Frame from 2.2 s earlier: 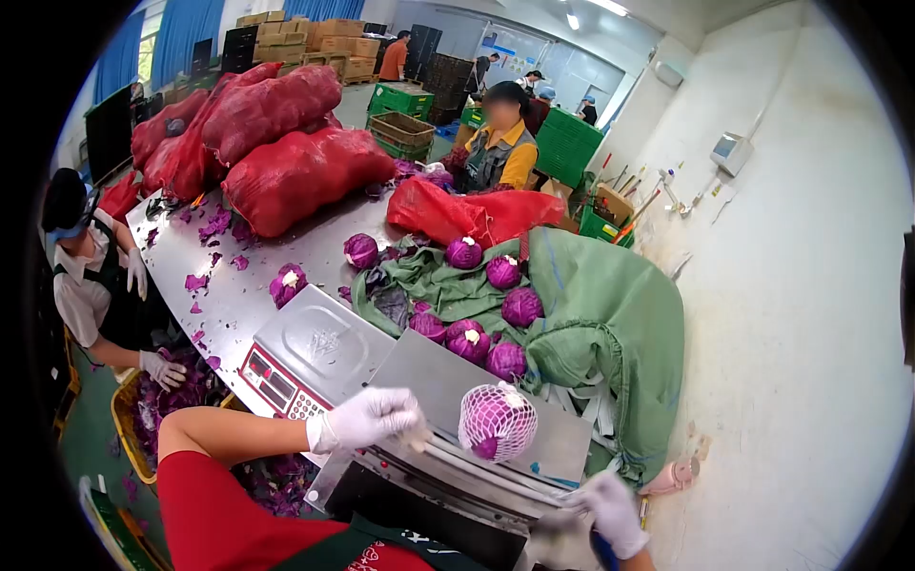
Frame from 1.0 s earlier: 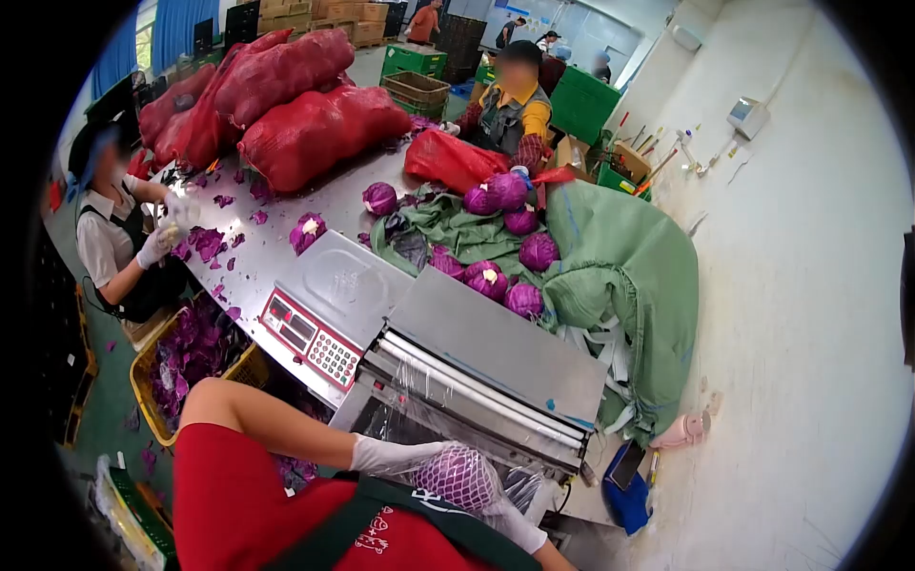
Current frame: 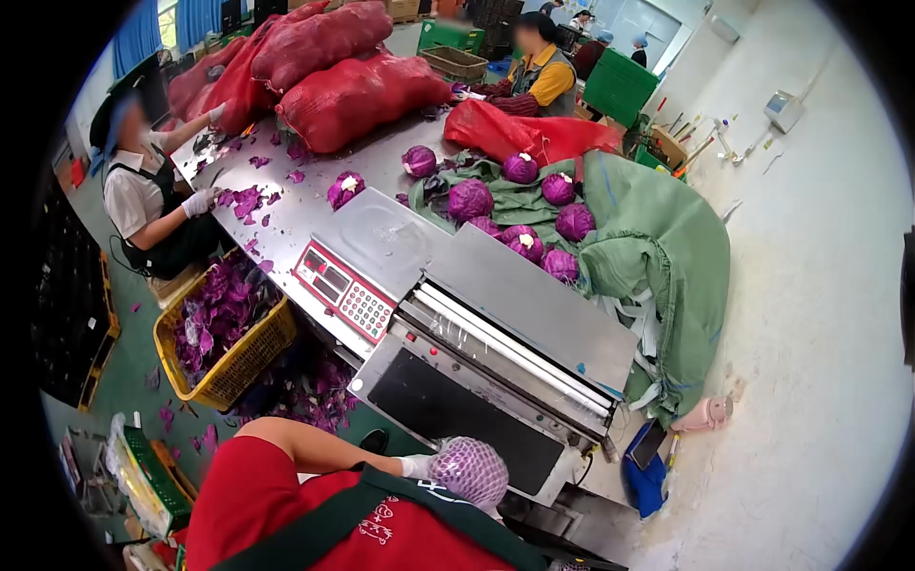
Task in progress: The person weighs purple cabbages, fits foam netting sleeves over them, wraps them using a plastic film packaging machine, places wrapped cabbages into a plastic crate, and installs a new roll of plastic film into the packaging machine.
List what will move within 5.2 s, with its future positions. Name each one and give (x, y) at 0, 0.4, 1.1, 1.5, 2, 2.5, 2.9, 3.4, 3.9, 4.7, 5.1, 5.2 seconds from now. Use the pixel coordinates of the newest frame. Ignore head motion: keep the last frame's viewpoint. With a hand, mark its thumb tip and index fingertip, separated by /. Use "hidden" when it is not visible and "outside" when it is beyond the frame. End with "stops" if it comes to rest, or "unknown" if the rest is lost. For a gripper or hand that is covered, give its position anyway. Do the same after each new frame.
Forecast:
purple cabbage in white foam net: (469, 473) (423, 484) outside outside outside outside outside outside hidden hidden hidden hidden
purple cabbage with white stem: (345, 190) (345, 190) (345, 190) (345, 190) (345, 190) (351, 185) (328, 174) (388, 239) (407, 250) stops
white foam net sleeve: hidden hidden hidden hidden hidden hidden hidden hidden hidden (644, 337) (507, 405) (499, 418)
clear plastic film sheet: (469, 473) (425, 482) outside outside hidden hidden hidden outside hidden hidden hidden hidden
left hand: (443, 479)/(446, 472) (444, 448)/(460, 474) outside (531, 534)/(528, 529) (380, 336)/(389, 320) (361, 182)/(342, 167) (326, 150)/(330, 157) (399, 233)/(404, 202) (394, 239)/(375, 213) (375, 301)/(387, 301) (501, 375)/(511, 358) (491, 375)/(499, 354)
right hand: (499, 473)/(487, 477) (443, 428)/(407, 415) outside outside (586, 519)/(602, 515) (570, 479)/(569, 483) (568, 478)/(565, 484) (562, 481)/(566, 481) (660, 368)/(652, 362) (646, 359)/(638, 356) (518, 418)/(512, 410) (504, 420)/(497, 400)

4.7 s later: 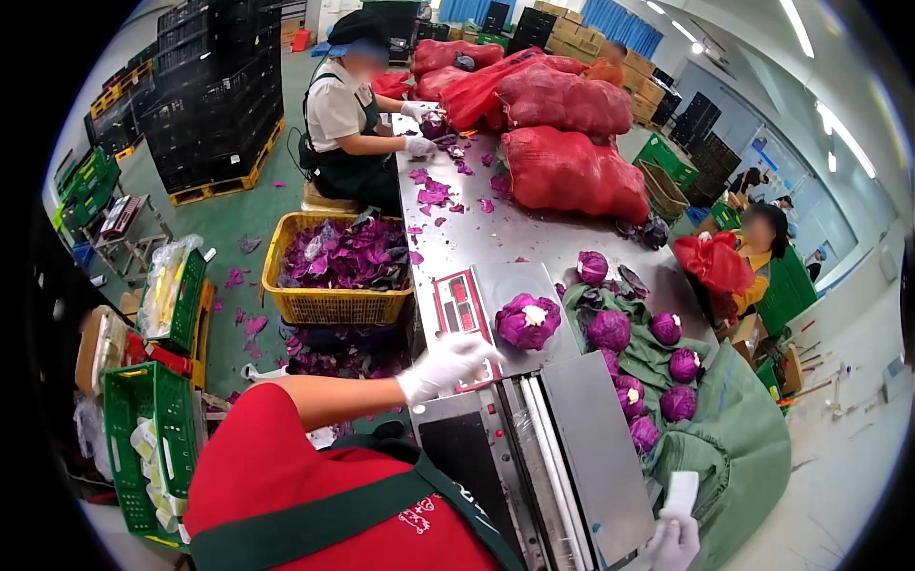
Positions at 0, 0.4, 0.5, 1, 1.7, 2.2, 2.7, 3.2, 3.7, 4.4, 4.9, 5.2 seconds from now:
purple cabbage with white stem: (528, 323) (528, 323) (528, 323) (528, 323) (528, 323) (536, 344) (467, 359) (455, 466) (603, 490) (604, 483) stops
white foam net sleeve: (678, 502) (545, 498) (532, 505) (457, 525) (524, 364) (536, 335) (473, 357) (461, 468) (601, 491) (601, 485) (610, 483) (610, 483)
left hand: (492, 358)/(500, 362) (557, 475)/(570, 466) (548, 470)/(563, 458) (531, 469)/(523, 462) (507, 309)/(504, 309) (505, 321)/(506, 331) (468, 297)/(489, 325) (495, 401)/(505, 422) (629, 411)/(635, 447) (639, 449)/(640, 455) (533, 414)/(557, 431) (553, 441)/(552, 445)
right hand: (668, 522)/(663, 516) (544, 514)/(544, 506) (532, 509)/(538, 491) (529, 484)/(535, 455) (548, 391)/(546, 390) (555, 321)/(544, 318) (536, 335)/(521, 335) (540, 479)/(522, 467) (672, 517)/(666, 480) (648, 490)/(640, 476) outside/(592, 554) (595, 563)/(595, 565)

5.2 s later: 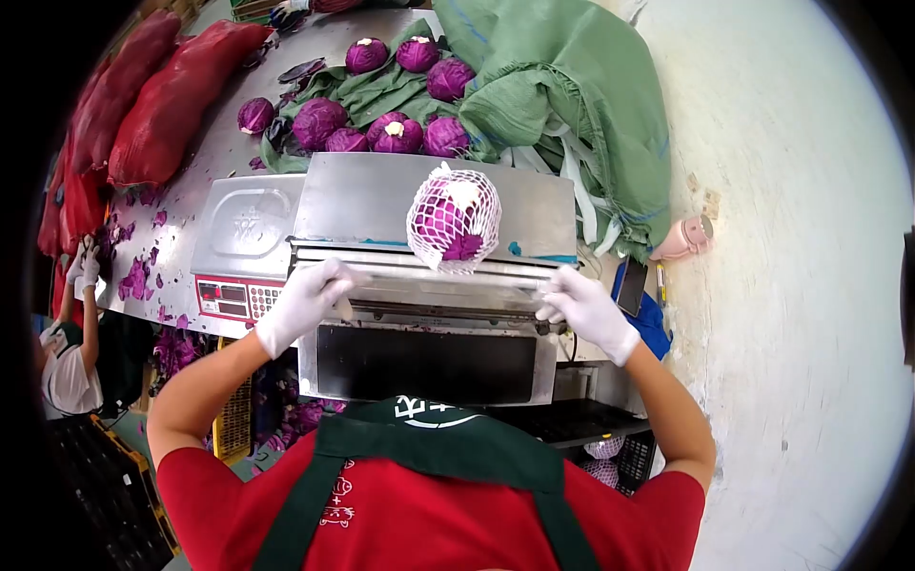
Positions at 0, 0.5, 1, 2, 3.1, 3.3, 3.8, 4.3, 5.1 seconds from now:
purple cabbage with white stem: (453, 220) (457, 187) (448, 368) (441, 407) (482, 474) (570, 503) (590, 506) hidden hidden
white foam net sleeve: (453, 220) (457, 187) (448, 368) (441, 407) (482, 474) (570, 503) (590, 506) hidden hidden
clear plastic film sheet: (446, 290) (457, 193) (445, 347) (441, 407) (483, 475) (572, 505) (591, 507) hidden hidden
left hand: (352, 281)/(358, 282) (432, 227)/(440, 148) (411, 316)/(445, 345) (437, 418)/(440, 404) (484, 425)/(495, 427) (539, 442)/(542, 432) (506, 433)/(506, 432) (304, 312)/(306, 290) (269, 111)/(246, 96)
right hand: (548, 288)/(550, 290) (476, 216)/(486, 151) (483, 397)/(455, 369) (452, 410)/(447, 404) (541, 475)/(513, 455) (611, 511)/(594, 488) (610, 506)/(598, 497) (578, 404)/(590, 392) (567, 383)/(555, 377)

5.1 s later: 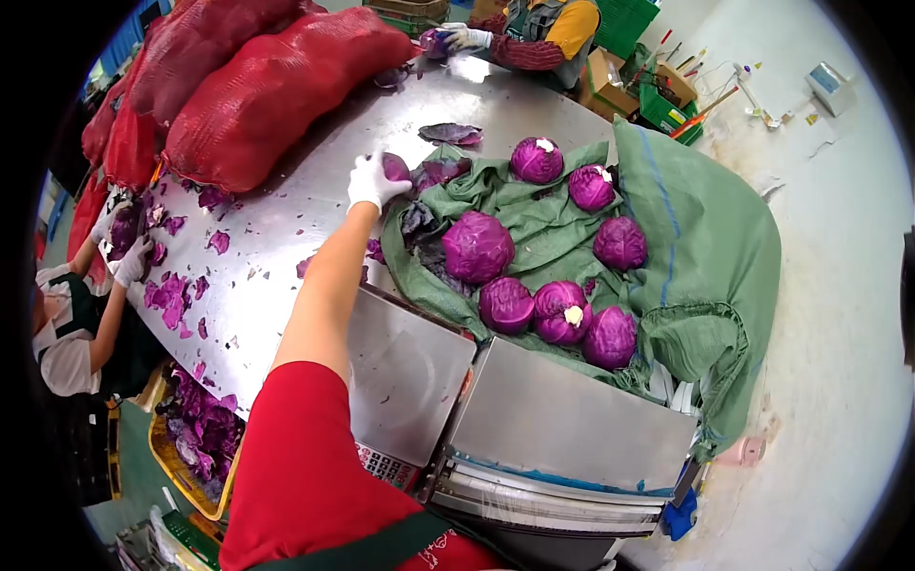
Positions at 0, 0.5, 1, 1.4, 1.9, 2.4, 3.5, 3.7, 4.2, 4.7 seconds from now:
small purple cabbage: (390, 171) (376, 254) (365, 395) (358, 383) (360, 387) (348, 387) (348, 387) (348, 387) (348, 387) (376, 363)
white foam net sleeve: hidden hidden hidden hidden hidden (713, 433) outside outside (457, 544) (369, 351)

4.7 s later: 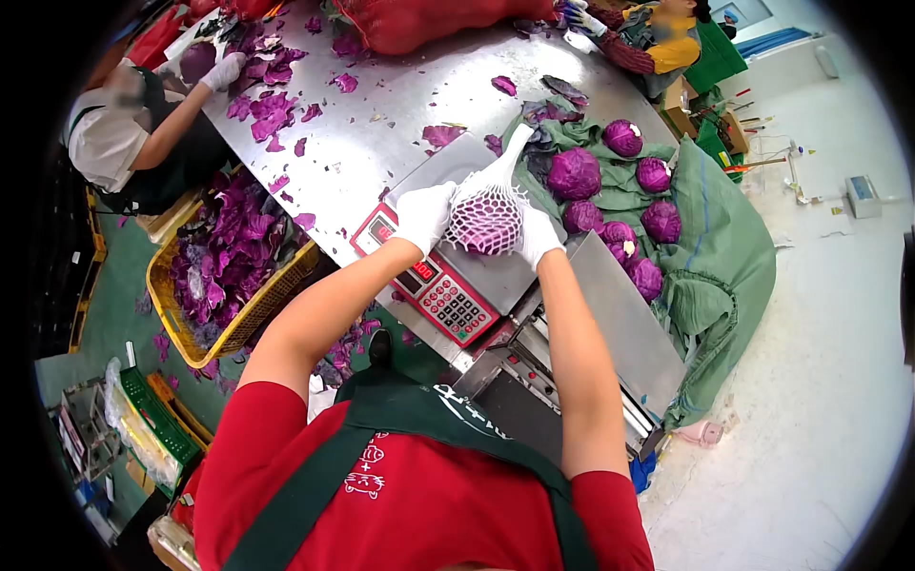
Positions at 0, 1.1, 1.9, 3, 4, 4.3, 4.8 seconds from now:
small purple cabbage: (486, 220) (600, 462) (634, 352) (679, 390) (557, 443) (565, 450) (505, 465)
white foam net sleeve: (488, 207) (602, 458) (634, 356) (678, 391) (557, 442) (565, 449) (505, 465)
clear plastic film sheet: hidden hidden hidden (683, 401) (565, 434) (568, 454) (509, 468)
left hand: (454, 194)/(449, 195) (608, 433)/(618, 395) (664, 328)/(657, 333) (647, 370)/(654, 357) (557, 447)/(550, 423) (542, 442)/(532, 451) (509, 463)/(505, 462)
right hand: (514, 199)/(502, 200) (642, 451)/(617, 438) (672, 354)/(658, 342) (723, 422)/(722, 420) (581, 463)/(558, 458) (584, 484)/(573, 479) (508, 469)/(502, 460)

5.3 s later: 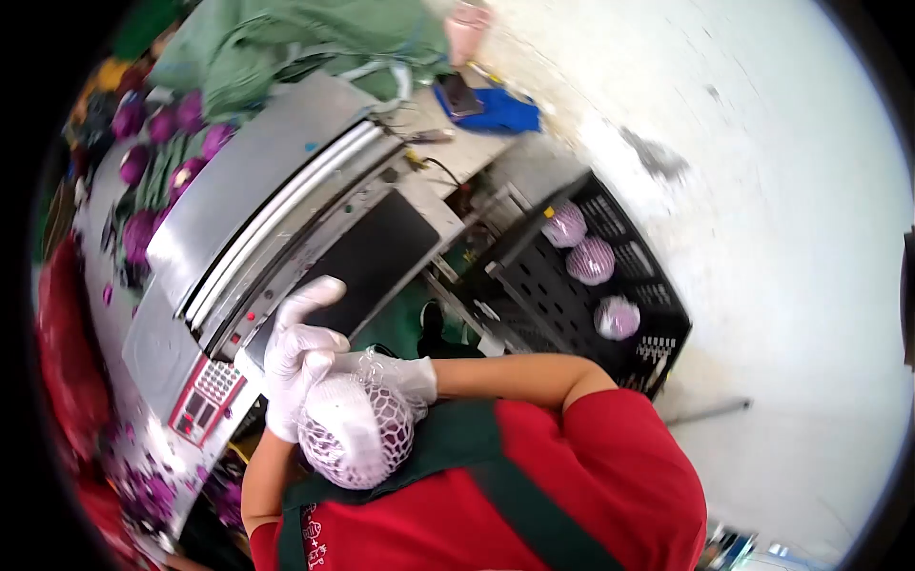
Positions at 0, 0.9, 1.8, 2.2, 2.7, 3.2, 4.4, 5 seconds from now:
small purple cabbage: (356, 431) (620, 348) hidden hidden hidden hidden hidden hidden
large purple cabbage: (142, 236) (142, 236) (142, 236) (129, 244) (122, 256) (137, 346) (133, 357) (112, 417)
white foam net sleeve: (356, 431) (620, 348) hidden hidden hidden hidden hidden hidden
white foam net sleeve: hidden hidden hidden hidden hidden hidden (205, 72) (236, 301)
clear plastic film sheet: (356, 431) (622, 348) hidden hidden hidden hidden hidden hidden
left hand: (340, 355)/(338, 345) (515, 279)/(516, 282) (242, 323)/(236, 310) (118, 240)/(106, 260) (101, 269)/(119, 263) (107, 349)/(129, 330) (117, 353)/(113, 368) (155, 310)/(151, 296)
right hand: (319, 377)/(310, 389) (643, 338)/(635, 347) (530, 214)/(531, 195) (445, 197)/(446, 206) (443, 199)/(441, 211) (440, 202)/(444, 201) (200, 64)/(204, 59) (179, 291)/(192, 300)

